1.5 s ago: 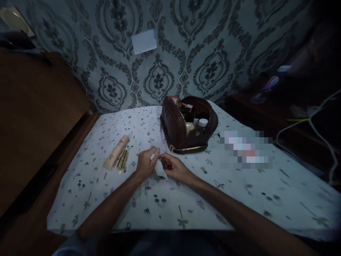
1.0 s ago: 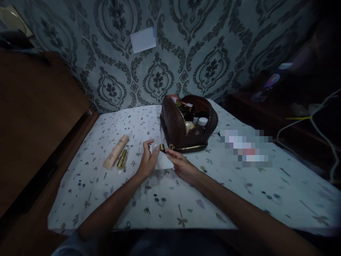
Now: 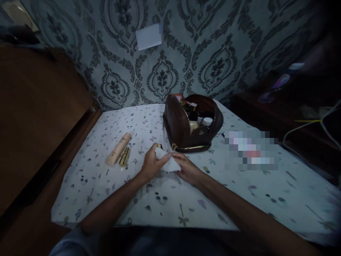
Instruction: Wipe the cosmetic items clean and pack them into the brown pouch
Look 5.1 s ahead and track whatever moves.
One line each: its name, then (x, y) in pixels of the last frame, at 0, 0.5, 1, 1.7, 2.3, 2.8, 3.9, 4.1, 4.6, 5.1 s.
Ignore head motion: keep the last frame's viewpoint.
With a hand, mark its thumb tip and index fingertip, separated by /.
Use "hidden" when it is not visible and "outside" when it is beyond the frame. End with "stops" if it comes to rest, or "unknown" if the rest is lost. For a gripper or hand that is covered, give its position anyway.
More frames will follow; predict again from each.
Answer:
white wipe: (168, 162) (165, 163) (160, 156) (163, 158) (165, 160) (164, 155) (163, 159) (165, 157) (150, 160) (133, 161)
gold cosmetic tube: (160, 148) (167, 171) (162, 168) (166, 150) (172, 157) (218, 124) (188, 116) stops
gold cosmetic tube: (125, 156) (125, 156) (125, 156) (125, 156) (125, 156) (125, 156) (125, 156) (125, 156) (125, 156) (134, 153)
left hand: (170, 153)/(161, 154) (164, 148)/(157, 157) (155, 141)/(156, 153) (170, 160)/(169, 152) (174, 160)/(172, 162) (172, 149)/(167, 161) (170, 157)/(167, 162) (172, 154)/(169, 160) (145, 158)/(151, 152) (134, 158)/(133, 147)
right hand: (165, 158)/(164, 159) (162, 174)/(164, 167) (164, 165)/(160, 159) (168, 155)/(166, 151) (175, 151)/(174, 154) (234, 121)/(225, 120) (205, 104)/(201, 108) (212, 112)/(213, 121) (171, 164)/(185, 173) (147, 168)/(147, 170)

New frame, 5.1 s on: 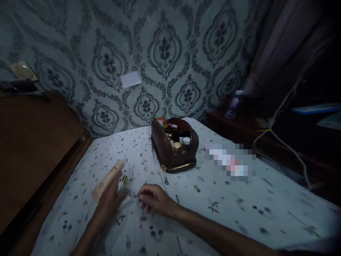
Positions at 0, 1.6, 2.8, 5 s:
white wipe: (124, 191) (147, 185) (145, 183) (147, 184)
gold cosmetic tube: (124, 181) (151, 180) (150, 178) (150, 172)
left hand: (124, 187)/(123, 174) (149, 174)/(147, 169) (145, 172)/(145, 172) (158, 182)/(158, 182)
right hand: (136, 197)/(137, 199) (144, 200)/(142, 181) (152, 176)/(152, 178) (154, 178)/(152, 176)

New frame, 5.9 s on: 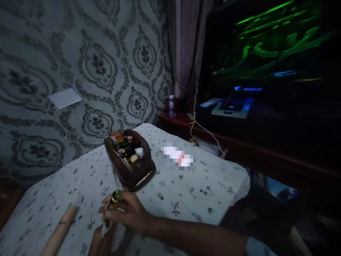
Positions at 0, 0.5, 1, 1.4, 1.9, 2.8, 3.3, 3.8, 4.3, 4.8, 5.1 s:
gold cosmetic tube: (113, 203) (116, 194) (119, 184) (141, 143) (131, 145) (127, 154) (134, 162) stops

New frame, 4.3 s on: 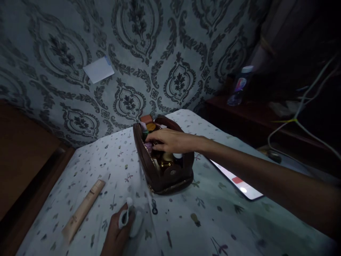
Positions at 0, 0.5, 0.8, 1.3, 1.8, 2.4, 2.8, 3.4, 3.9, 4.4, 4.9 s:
white wipe: (128, 217) (130, 217) (129, 217) (130, 216) (129, 219) (129, 218) (128, 218) (97, 190) (119, 232) (105, 210) (139, 217)
gold cosmetic tube: (166, 164) (164, 164) (165, 164) (157, 151) stops
beige squeeze tube: (85, 209) (85, 209) (85, 209) (85, 209) (85, 209) (85, 209) (85, 209) (81, 207) (110, 220) (120, 225) (114, 222)
left hand: (133, 212)/(132, 221) (134, 211)/(129, 224) (135, 212)/(132, 222) (134, 211)/(137, 219) (135, 214)/(139, 217) (133, 215)/(136, 222) (131, 217)/(131, 224) (94, 196)/(92, 187) (115, 235)/(127, 209) (103, 216)/(108, 193) (132, 218)/(133, 213)
right hand: (153, 147)/(147, 145) (170, 163)/(167, 161) (173, 168)/(168, 165) (156, 154)/(150, 145) (159, 156)/(150, 147) (159, 156)/(150, 141) (143, 174)/(153, 180) (132, 234)/(135, 238) (130, 236)/(120, 207) (138, 229)/(132, 214) (136, 230)/(135, 217)

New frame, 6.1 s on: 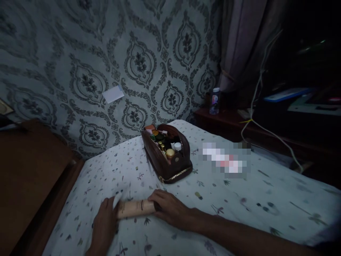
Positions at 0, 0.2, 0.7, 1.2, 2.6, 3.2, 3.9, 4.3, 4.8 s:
white wipe: (116, 202) (126, 195) (138, 204) (127, 205) (128, 208) (118, 197) (115, 204) (154, 198) (123, 207)
beige squeeze tube: (134, 208) (136, 208) (143, 209) (138, 210) (137, 213) (134, 206) (135, 212) (129, 212) (136, 216)
left hand: (112, 207)/(117, 199) (123, 201)/(127, 185) (139, 203)/(139, 202) (127, 208)/(127, 205) (132, 206)/(128, 208) (120, 193)/(117, 201) (116, 204)/(116, 203) (156, 202)/(153, 204) (124, 206)/(124, 211)
right hand: (156, 214)/(148, 205) (156, 213)/(149, 205) (153, 214)/(152, 207) (150, 211)/(152, 206) (152, 214)/(149, 207) (151, 207)/(149, 200) (152, 214)/(153, 206) (153, 211)/(158, 209) (153, 216)/(153, 209)

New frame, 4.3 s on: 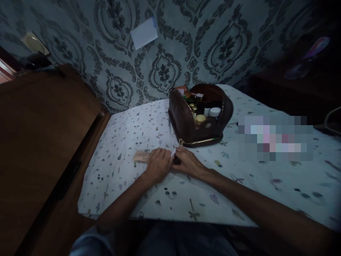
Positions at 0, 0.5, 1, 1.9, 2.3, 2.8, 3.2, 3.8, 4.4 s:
white wipe: (172, 154) (144, 153) hidden hidden hidden hidden (163, 161) hidden hidden
beige squeeze tube: (149, 157) (154, 161) (153, 158) (160, 159) (153, 160) (154, 166) (151, 165) (153, 167) (159, 163)
left hand: (174, 156)/(171, 158) (145, 153)/(144, 156) (138, 145)/(138, 153) (158, 149)/(156, 153) (139, 150)/(140, 155) (143, 158)/(146, 155) (159, 162)/(164, 160) (136, 158)/(141, 156) (150, 149)/(154, 148)
right hand: (169, 162)/(174, 162) (169, 165)/(169, 161) (167, 163)/(166, 157) (168, 166)/(169, 159) (166, 168)/(167, 162) (166, 172)/(166, 165) (165, 172)/(167, 166) (165, 170)/(166, 165) (167, 169)/(167, 162)

